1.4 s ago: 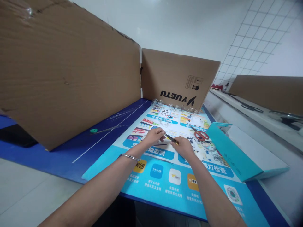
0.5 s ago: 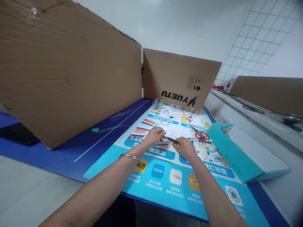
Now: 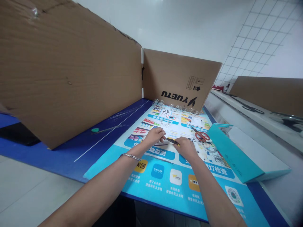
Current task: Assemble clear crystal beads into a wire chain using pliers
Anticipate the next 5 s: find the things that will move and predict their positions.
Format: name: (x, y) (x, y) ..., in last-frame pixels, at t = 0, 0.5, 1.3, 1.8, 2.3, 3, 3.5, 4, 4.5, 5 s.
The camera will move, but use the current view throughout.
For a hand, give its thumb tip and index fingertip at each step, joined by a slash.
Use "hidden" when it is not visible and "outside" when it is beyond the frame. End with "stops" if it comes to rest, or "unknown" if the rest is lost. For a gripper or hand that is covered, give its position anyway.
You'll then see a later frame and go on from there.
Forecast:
left hand: (166, 133)/(166, 135) (165, 133)/(166, 135) (162, 130)/(163, 132) (171, 140)/(171, 143) (172, 138)/(172, 142) (169, 136)/(171, 139) (170, 131)/(173, 134) (170, 129)/(173, 130) (172, 131)/(175, 135) (171, 131)/(173, 137)
right hand: (174, 145)/(177, 143) (174, 144)/(177, 143) (173, 142)/(175, 141) (177, 139)/(180, 137) (177, 138)/(177, 137) (178, 136)/(176, 132) (178, 133)/(177, 130) (174, 137)/(172, 136) (175, 137)/(173, 140) (174, 140)/(172, 142)

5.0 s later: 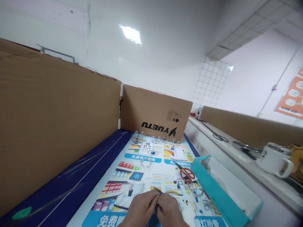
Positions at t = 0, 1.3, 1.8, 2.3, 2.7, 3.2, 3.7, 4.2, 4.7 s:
left hand: (156, 195)/(159, 202) (150, 194)/(155, 197) (149, 201)/(152, 205) (150, 204)/(153, 207) stops
right hand: (159, 204)/(157, 207) (156, 210)/(152, 205) (158, 215)/(156, 208) (157, 213)/(155, 206) stops

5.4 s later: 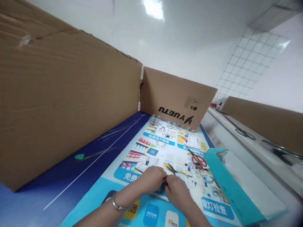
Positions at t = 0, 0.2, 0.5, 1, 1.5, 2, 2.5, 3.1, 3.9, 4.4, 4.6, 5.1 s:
short dark wire piece: hidden (165, 190) (167, 187) (172, 178) (170, 181) hidden hidden hidden hidden hidden hidden hidden
left hand: (162, 178)/(162, 180) (154, 162)/(155, 164) unknown
right hand: (168, 186)/(166, 185) (166, 188)/(164, 190) (163, 185)/(164, 189) (170, 177)/(169, 175) (169, 181)/(169, 180) (167, 189)/(169, 182) (168, 183)/(170, 181) (168, 185)/(170, 181) (169, 188)/(170, 183) stops

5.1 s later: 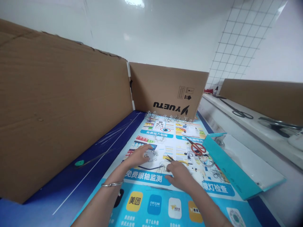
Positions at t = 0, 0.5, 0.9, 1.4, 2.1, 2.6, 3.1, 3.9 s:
left hand: (149, 158)/(153, 148) (152, 164)/(155, 151) (151, 164)/(154, 152) (146, 160)/(150, 152) (152, 156)/(155, 151) (146, 152)/(150, 150) (147, 166)/(150, 150) (143, 163)/(148, 150)

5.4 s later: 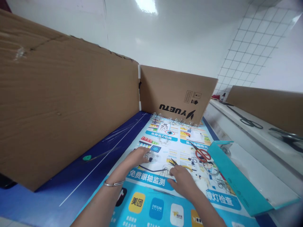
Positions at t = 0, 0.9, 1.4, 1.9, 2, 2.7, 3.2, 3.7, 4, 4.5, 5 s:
short dark wire piece: hidden hidden hidden hidden hidden hidden (176, 170) (185, 167) (189, 167) (190, 155) hidden
left hand: (148, 160)/(150, 151) (147, 157)/(149, 154) (141, 155)/(144, 154) (143, 155)/(152, 150) (142, 155)/(150, 150) (143, 154)/(145, 154) (142, 144)/(142, 148) (140, 143)/(139, 147) (140, 142)/(140, 145) (139, 146)/(137, 151) (136, 151)/(134, 152)
right hand: (170, 180)/(172, 176) (169, 180)/(172, 176) (169, 180)/(172, 177) (169, 179)/(171, 177) (169, 179)/(171, 177) (169, 179)/(171, 177) (173, 169)/(175, 172) (181, 164)/(184, 172) (184, 163)/(187, 170) (197, 160)/(194, 164) (197, 156)/(201, 162)

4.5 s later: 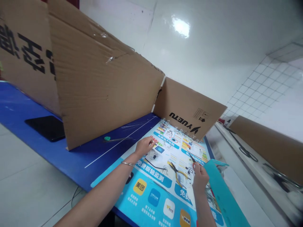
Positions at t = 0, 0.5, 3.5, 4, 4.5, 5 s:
left hand: (155, 142)/(152, 145) (150, 144)/(148, 145) (156, 151)/(155, 149) (155, 151)/(157, 152) (159, 151)/(159, 152) (163, 153)/(165, 155)
right hand: (199, 165)/(195, 169) (199, 163)/(200, 169) (185, 174)/(183, 169) (183, 171)/(181, 168) (183, 164)/(181, 164) (175, 159)/(173, 158)

